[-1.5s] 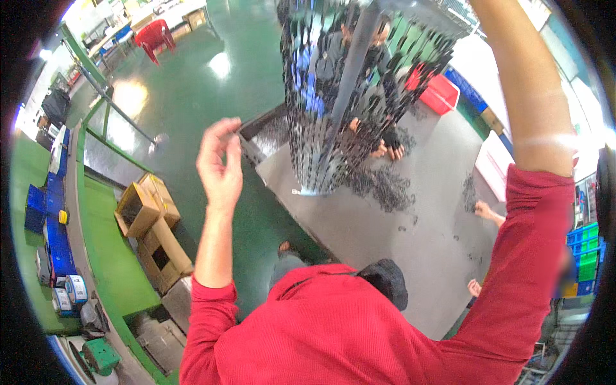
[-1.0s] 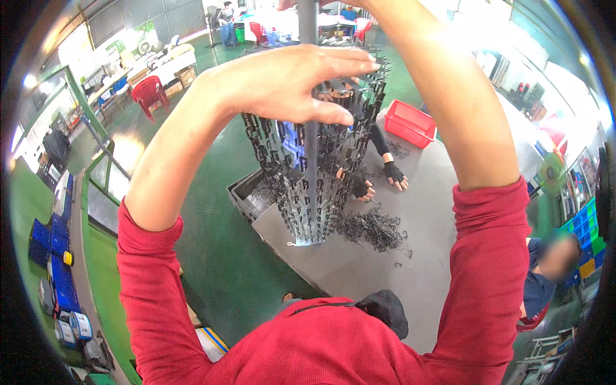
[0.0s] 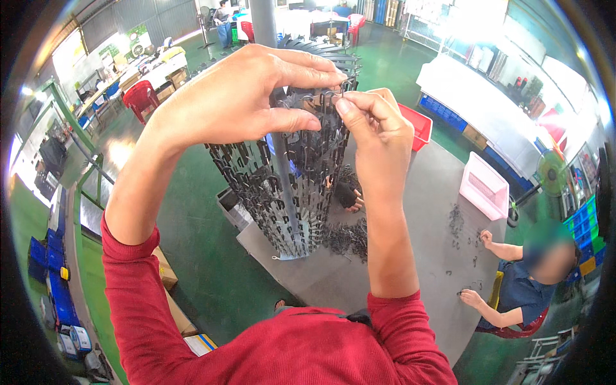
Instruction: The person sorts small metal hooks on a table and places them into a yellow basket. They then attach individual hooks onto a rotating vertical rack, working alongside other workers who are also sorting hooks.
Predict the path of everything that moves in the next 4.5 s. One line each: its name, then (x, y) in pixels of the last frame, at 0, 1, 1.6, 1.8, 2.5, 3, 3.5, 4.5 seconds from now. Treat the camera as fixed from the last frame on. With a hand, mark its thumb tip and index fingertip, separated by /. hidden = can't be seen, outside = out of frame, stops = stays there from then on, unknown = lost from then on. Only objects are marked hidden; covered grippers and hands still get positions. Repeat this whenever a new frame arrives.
tall metal hook rack: (284, 164) (289, 158) (292, 162) (297, 163) (299, 162) (295, 161) (299, 159) (300, 155)
chain of black hooks: (335, 144) (336, 140) (343, 147) (350, 150) (411, 171) hidden hidden hidden
chain of black hooks: hidden hidden hidden hidden hidden (351, 139) (360, 131) (409, 160)
left hand: (307, 128)/(341, 78) (289, 140)/(328, 75) (316, 127)/(347, 85) (320, 129)/(353, 87) (312, 129)/(344, 83) (324, 131)/(355, 75) (330, 111)/(359, 73) (319, 119)/(361, 77)
right hand: (339, 106)/(343, 101) (341, 100)/(344, 91) (347, 106)/(347, 99) (351, 109)/(352, 102) (432, 130)/(433, 125) (353, 97)/(361, 93) (360, 93)/(361, 88) (424, 128)/(426, 120)

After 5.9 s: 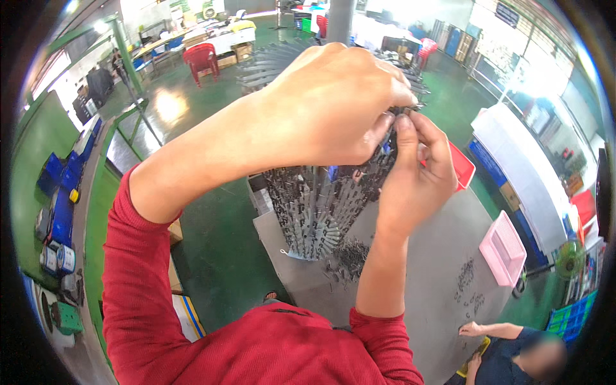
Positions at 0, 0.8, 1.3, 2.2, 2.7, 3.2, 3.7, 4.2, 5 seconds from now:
tall metal hook rack: (322, 178) (354, 172) (350, 189) (348, 175) (345, 169) (341, 166) (341, 167) (351, 167) (350, 175)
chain of black hooks: (385, 159) (445, 223) hidden hidden hidden hidden hidden hidden hidden
chain of black hooks: hidden hidden hidden hidden hidden hidden (399, 162) (431, 177) hidden
left hand: (379, 111)/(400, 101) (374, 112)/(429, 113) (391, 138)/(437, 126) (390, 111)/(434, 109) (394, 107)/(435, 107) (360, 94)/(414, 95) (384, 111)/(420, 98) (391, 101)/(435, 102) (402, 128)/(439, 112)
right hand: (404, 122)/(411, 117) (476, 180)/(482, 174) (427, 149)/(439, 149) (429, 139)/(435, 136) (450, 160)/(450, 144) (458, 165)/(468, 156) (417, 124)/(424, 121) (455, 154)/(457, 141) (429, 138)/(435, 135)

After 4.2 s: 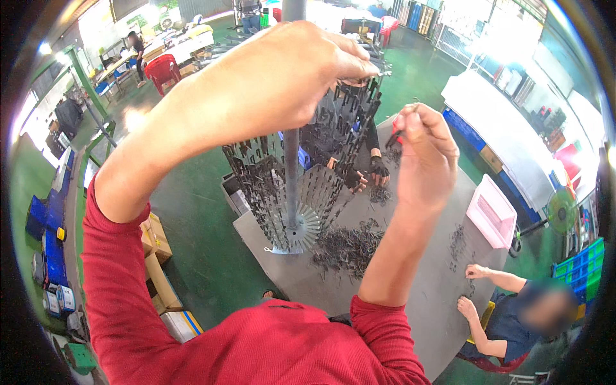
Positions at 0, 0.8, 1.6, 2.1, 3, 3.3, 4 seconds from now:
tall metal hook rack: (292, 154) (292, 163) (286, 153) (282, 154) (279, 156) (274, 156) (284, 157)
chain of black hooks: hidden (363, 150) (420, 178) hidden hidden hidden hidden
chain of black hooks: hidden hidden hidden (357, 141) (418, 203) hidden hidden
chain of black hooks: hidden hidden hidden hidden hidden (350, 138) (371, 140)
left hand: (323, 76)/(374, 68) (340, 102)/(380, 77) (321, 80)/(367, 71) (321, 95)/(372, 63) (302, 77)/(356, 65) (304, 101)/(370, 62) (333, 80)/(373, 78)
right hand: (409, 120)/(410, 105) (377, 107)/(383, 103) (448, 149)/(449, 142) (369, 94)/(375, 90) (446, 163)/(453, 152) (361, 97)/(371, 90) (384, 104)/(384, 94)

